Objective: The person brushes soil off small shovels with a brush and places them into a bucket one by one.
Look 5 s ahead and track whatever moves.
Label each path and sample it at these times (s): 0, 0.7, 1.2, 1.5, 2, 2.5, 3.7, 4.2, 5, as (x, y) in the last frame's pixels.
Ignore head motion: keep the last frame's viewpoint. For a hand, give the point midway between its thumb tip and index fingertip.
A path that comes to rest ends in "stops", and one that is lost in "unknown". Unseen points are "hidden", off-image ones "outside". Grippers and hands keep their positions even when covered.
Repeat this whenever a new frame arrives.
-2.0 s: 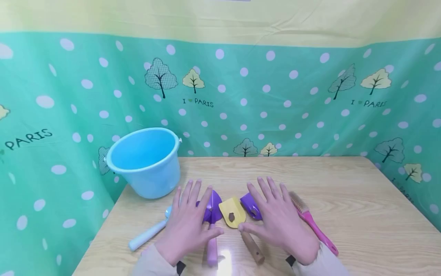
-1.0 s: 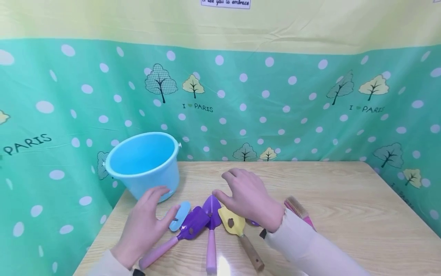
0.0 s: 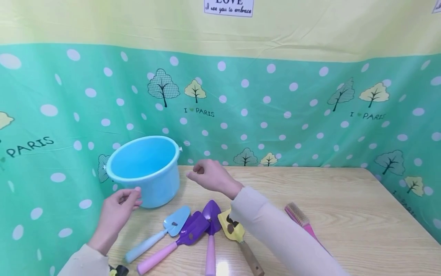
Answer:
light blue plastic bucket: (147, 171) (146, 170) (146, 170) (146, 170) (145, 170) (148, 170) (163, 169) (168, 169) (177, 168)
left hand: (134, 190) (126, 181) (123, 179) (124, 178) (124, 178) (126, 178) (144, 179) (151, 178) (162, 178)
right hand: (187, 174) (173, 165) (168, 166) (165, 165) (164, 165) (166, 166) (182, 166) (187, 166) (197, 165)

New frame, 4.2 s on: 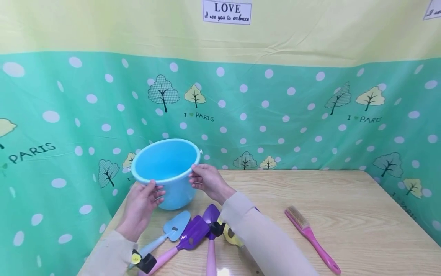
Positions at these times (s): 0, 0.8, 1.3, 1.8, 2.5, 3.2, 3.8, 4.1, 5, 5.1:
light blue plastic bucket: (169, 173) (177, 172) (181, 172) (187, 172) (195, 171) (203, 170) (210, 170) (213, 170) (223, 169) (224, 169)
left hand: (151, 182) (162, 182) (166, 181) (172, 180) (178, 180) (187, 179) (194, 178) (198, 177) (209, 177) (210, 177)
right hand: (187, 169) (198, 169) (202, 168) (208, 168) (214, 169) (224, 169) (231, 169) (234, 168) (245, 170) (246, 170)

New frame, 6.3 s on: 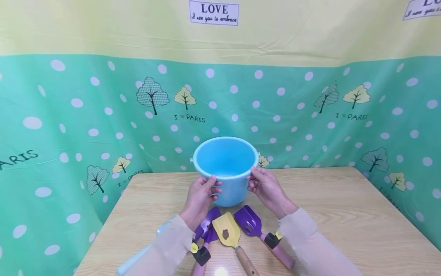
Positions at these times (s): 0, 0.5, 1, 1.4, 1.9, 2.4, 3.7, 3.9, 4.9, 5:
light blue small shovel: (143, 253) (143, 253) (143, 253) (143, 253) (143, 253) (143, 253) (143, 253) (143, 253) (160, 243) (159, 243)
left hand: (212, 179) (214, 180) (200, 191) (192, 202) (183, 215) (170, 225) (149, 239) (148, 242) (147, 254) (148, 255)
right hand: (249, 171) (251, 172) (256, 181) (264, 191) (276, 201) (284, 210) (305, 234) (305, 237) (307, 246) (307, 246)

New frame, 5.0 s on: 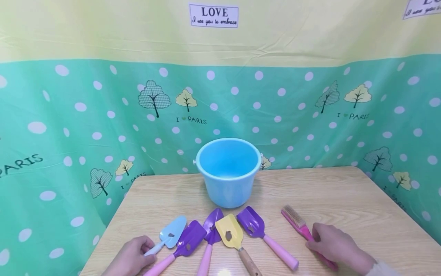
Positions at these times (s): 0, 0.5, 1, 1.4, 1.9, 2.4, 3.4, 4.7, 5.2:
light blue small shovel: (163, 243) (163, 243) (164, 240) (163, 239) (164, 238) (164, 234) (162, 235) (157, 235) (155, 235)
pink cleaning brush: (305, 232) (306, 230) (305, 224) (299, 224) (282, 222) (256, 220) (210, 214) (182, 225) (184, 227)
left hand: (151, 256) (152, 256) (154, 252) (154, 250) (154, 248) (155, 245) stops
right hand: (311, 247) (310, 244) (308, 236) (303, 234) (288, 232) (262, 228) (212, 222) (182, 232) (184, 233)

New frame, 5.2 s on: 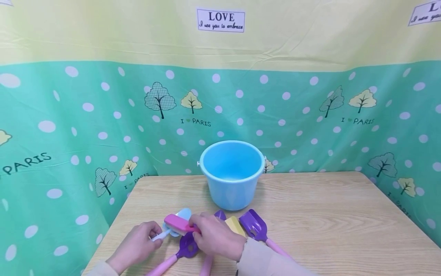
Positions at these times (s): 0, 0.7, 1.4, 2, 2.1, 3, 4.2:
pink cleaning brush: (188, 228) (198, 217) (187, 221) (193, 221) (195, 218) (198, 210) (198, 211)
right hand: (187, 234) (196, 222) (187, 226) (192, 228) (194, 225) (198, 216) (198, 217)

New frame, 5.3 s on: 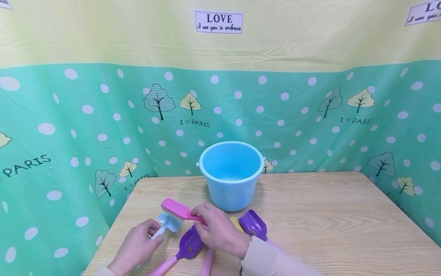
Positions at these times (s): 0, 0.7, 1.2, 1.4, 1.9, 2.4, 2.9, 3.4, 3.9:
pink cleaning brush: (187, 215) (185, 221) (195, 215) (199, 215) (187, 213) (184, 224) (192, 216) (202, 212) (205, 211)
right hand: (189, 221) (186, 230) (193, 222) (197, 221) (188, 220) (185, 232) (192, 224) (200, 220) (204, 216)

